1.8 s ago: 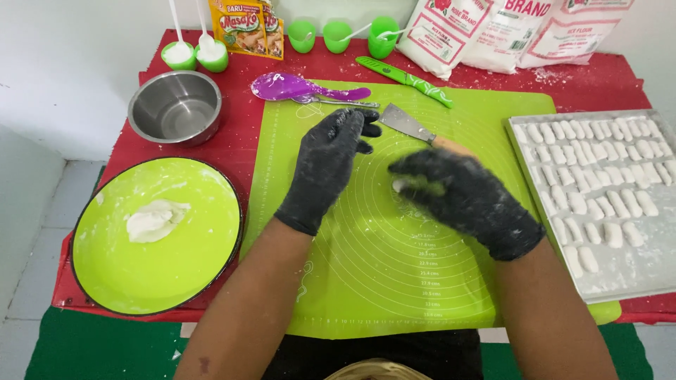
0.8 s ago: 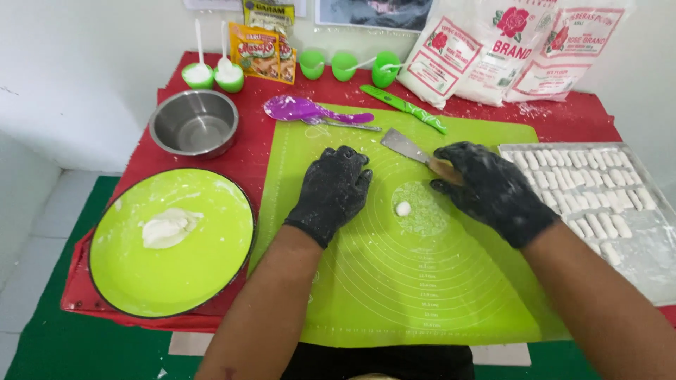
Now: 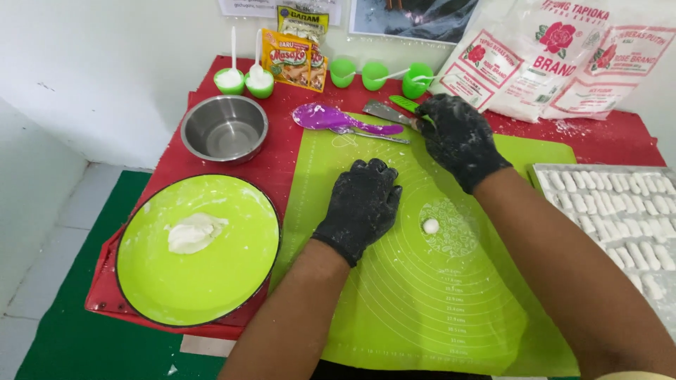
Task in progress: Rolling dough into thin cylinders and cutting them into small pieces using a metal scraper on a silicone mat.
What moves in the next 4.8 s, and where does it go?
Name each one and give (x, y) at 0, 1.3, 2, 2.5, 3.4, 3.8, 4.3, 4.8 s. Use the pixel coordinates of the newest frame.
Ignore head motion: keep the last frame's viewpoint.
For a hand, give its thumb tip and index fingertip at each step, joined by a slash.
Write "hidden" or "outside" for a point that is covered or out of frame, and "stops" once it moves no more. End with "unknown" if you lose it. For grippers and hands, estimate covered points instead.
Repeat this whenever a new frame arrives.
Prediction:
left hand: (400, 188)/(394, 172) (396, 149)/(396, 135) (411, 190)/(414, 164) (407, 166)/(409, 143) (385, 145)/(396, 118) (387, 145)/(393, 116) (383, 143)/(392, 118) (382, 143)/(395, 125)
right hand: (416, 123)/(419, 112) (375, 192)/(370, 151) (448, 294)/(441, 244) (413, 253)/(417, 198) (400, 233)/(396, 186) (481, 273)/(482, 240) (380, 200)/(378, 154) (383, 197)/(380, 156)

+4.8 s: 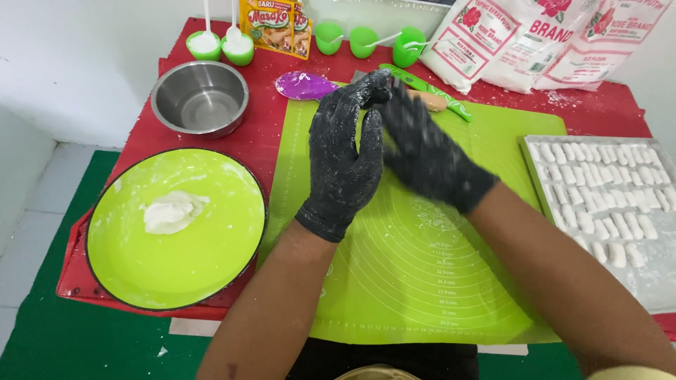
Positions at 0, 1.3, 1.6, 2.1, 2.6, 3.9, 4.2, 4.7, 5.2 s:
metal scraper with wooden handle: (406, 96) (406, 96) (406, 96) (406, 96) (406, 96) (406, 96) (406, 96) (419, 97) (470, 95)
small white dough piece: hidden (411, 183) (413, 175) (454, 224) hidden (420, 182) stops
left hand: (375, 109)/(389, 88) (377, 111)/(392, 86) (379, 114)/(394, 90) (382, 116)/(396, 83) (385, 119)/(400, 87) (403, 155)/(406, 140) (405, 165)/(405, 150) stops
right hand: (374, 171)/(370, 128) (360, 170)/(351, 133) (374, 167)/(367, 123) (472, 284)/(460, 236) (404, 219)/(401, 166) (434, 135)/(439, 93) (428, 131)/(433, 100) (434, 121)/(437, 111) (485, 94)/(491, 80)

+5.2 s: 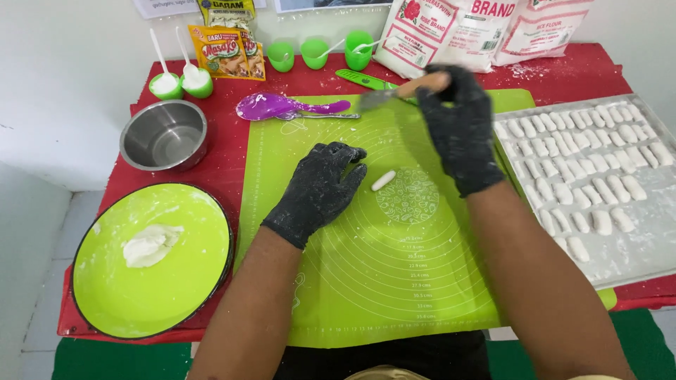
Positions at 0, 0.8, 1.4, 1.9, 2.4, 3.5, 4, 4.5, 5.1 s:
metal scraper with wooden handle: (401, 91) (434, 105) (438, 112) (432, 123) (417, 132) (415, 132) (415, 133) (414, 134) (407, 138)
right hand: (422, 86)/(426, 72) (430, 97)/(441, 99) (425, 114)/(444, 110) (436, 102)/(446, 114) (414, 117)/(427, 122) (412, 119)/(423, 120) (410, 120)/(423, 120) (407, 122)/(425, 119) (398, 130)/(420, 131)

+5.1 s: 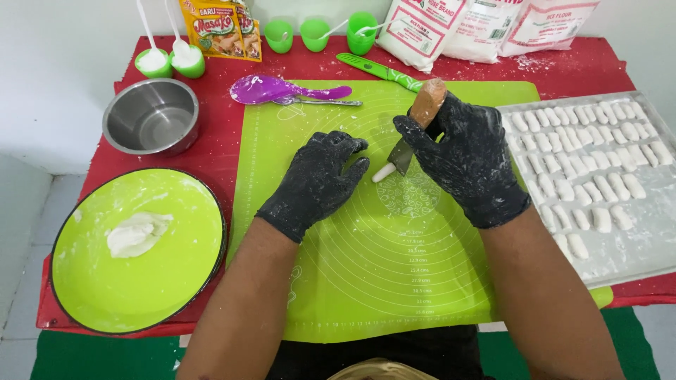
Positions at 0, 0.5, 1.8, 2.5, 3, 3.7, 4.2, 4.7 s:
metal scraper with wooden handle: (414, 129) (410, 132) (456, 116) (400, 148) (399, 148) (398, 149) (392, 146) (389, 148)
right hand: (403, 119)/(426, 122) (399, 129)/(418, 118) (441, 96)/(456, 91) (390, 144)/(399, 130) (391, 140)/(398, 134) (387, 143)/(395, 136) (385, 133)/(397, 133) (375, 150)/(388, 136)

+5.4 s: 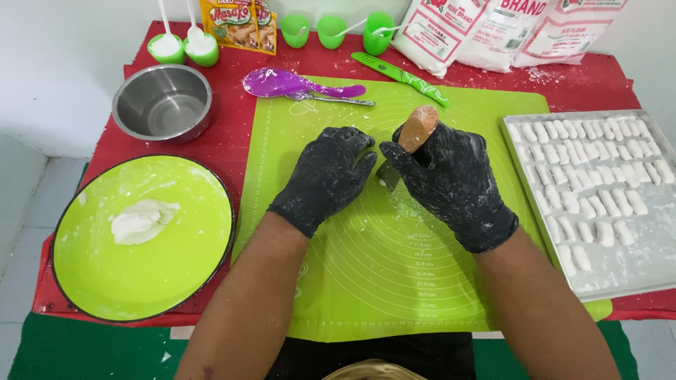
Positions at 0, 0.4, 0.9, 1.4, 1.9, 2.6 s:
metal scraper with wooden handle: (405, 149) (440, 128) (451, 106) (450, 112) (448, 130) (429, 126)
left hand: (374, 155)/(370, 144) (373, 135)/(373, 128) (365, 122)/(367, 96) (359, 123)/(358, 102) (356, 124)/(353, 107) (358, 124)/(356, 111)
right hand: (392, 148)/(401, 140) (432, 109)/(445, 108) (445, 106)/(454, 90) (457, 128)/(456, 109) (466, 155)/(481, 125) (412, 157)/(407, 146)

